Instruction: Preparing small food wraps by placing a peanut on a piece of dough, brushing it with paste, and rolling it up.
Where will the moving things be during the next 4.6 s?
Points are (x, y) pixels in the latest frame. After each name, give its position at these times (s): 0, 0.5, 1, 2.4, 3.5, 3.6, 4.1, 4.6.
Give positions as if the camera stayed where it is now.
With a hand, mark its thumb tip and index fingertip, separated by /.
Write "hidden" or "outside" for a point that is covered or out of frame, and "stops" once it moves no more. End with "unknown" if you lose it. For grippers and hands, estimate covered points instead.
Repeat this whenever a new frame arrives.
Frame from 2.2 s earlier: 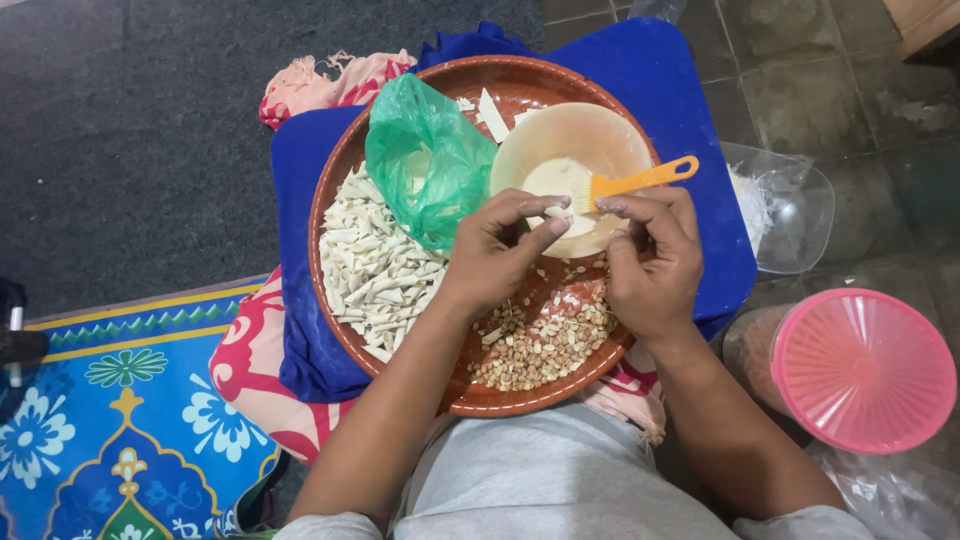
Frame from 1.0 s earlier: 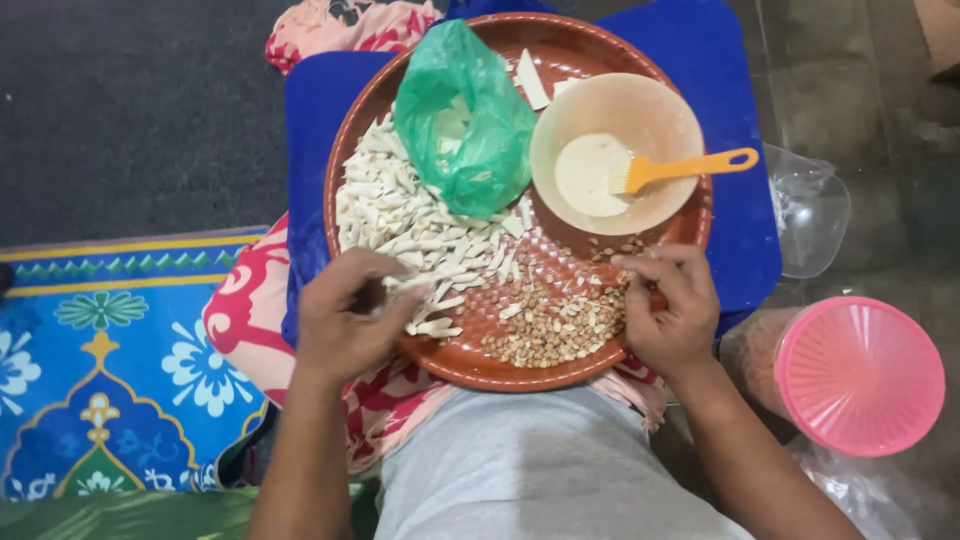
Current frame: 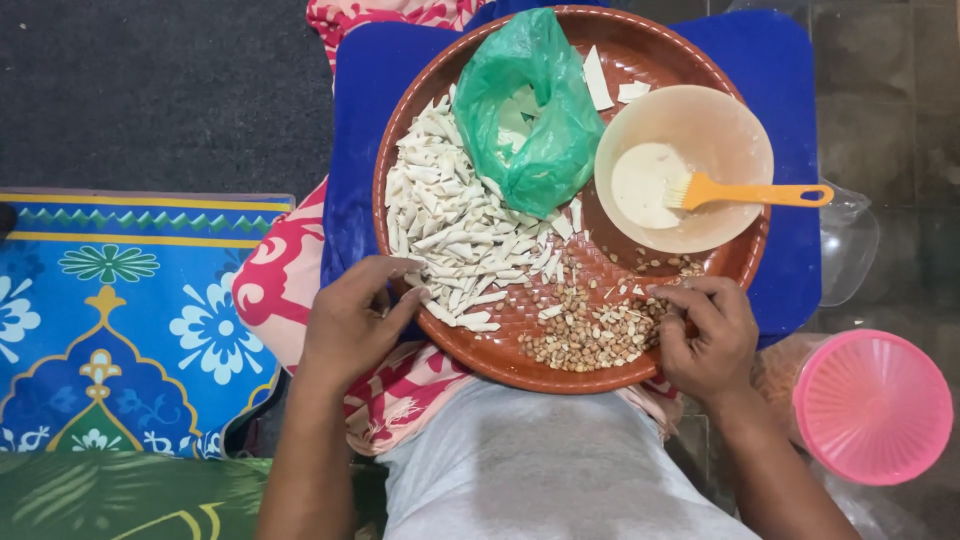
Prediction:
square piece of dough: hidden hidden hidden hidden (625, 175) (633, 178) (664, 180) (674, 190)
orange pastry brush: (744, 193) (744, 193) (744, 193) (744, 193) (730, 217) (718, 222) (798, 212) (798, 207)
left hand: (421, 299)/(421, 267) (497, 181)/(517, 163) (520, 145)/(525, 146) (502, 177)/(523, 166) (615, 187)/(603, 160) (621, 185)/(612, 164) (649, 175)/(637, 151) (669, 190)/(650, 156)
right hand: (675, 309)/(656, 295) (674, 315)/(655, 299) (678, 318)/(658, 304) (685, 317)/(664, 310) (758, 215)/(754, 207) (740, 225)/(737, 216) (857, 233)/(839, 213) (865, 235)/(841, 215)

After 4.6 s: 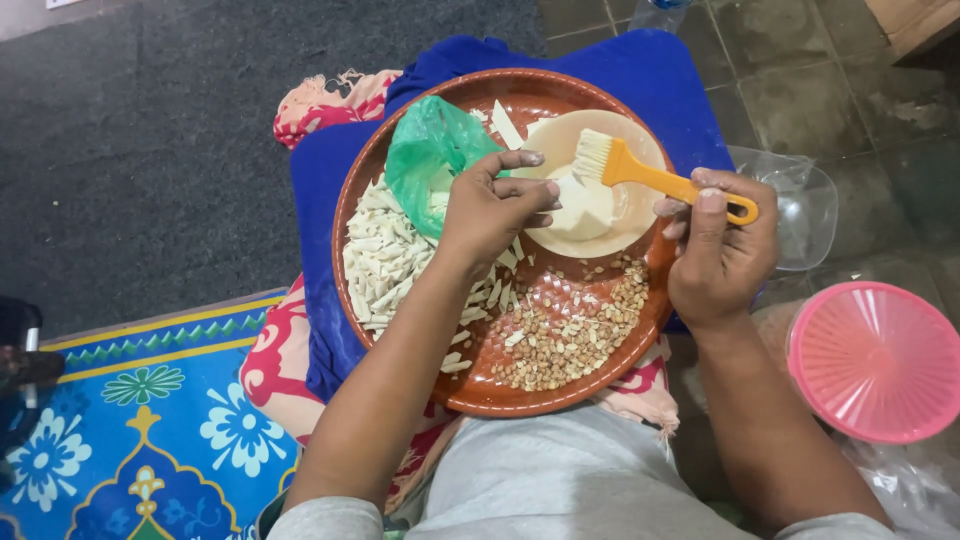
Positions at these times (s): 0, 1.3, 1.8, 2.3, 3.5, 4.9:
square piece of dough: (564, 191) (560, 180) (553, 175) (549, 176) (564, 206) (576, 209)
orange pastry brush: (660, 180) (654, 198) (638, 188) stops
left hand: (553, 192)/(538, 165) (547, 179)/(521, 153) (536, 177)/(512, 152) (534, 177)/(512, 155) (546, 207)/(531, 188) (571, 220)/(540, 191)
right hand: (721, 191)/(701, 178) (707, 202)/(690, 192) (669, 222)/(746, 174) (553, 351)/(549, 342) (596, 228)/(598, 215) (592, 219)/(583, 210)

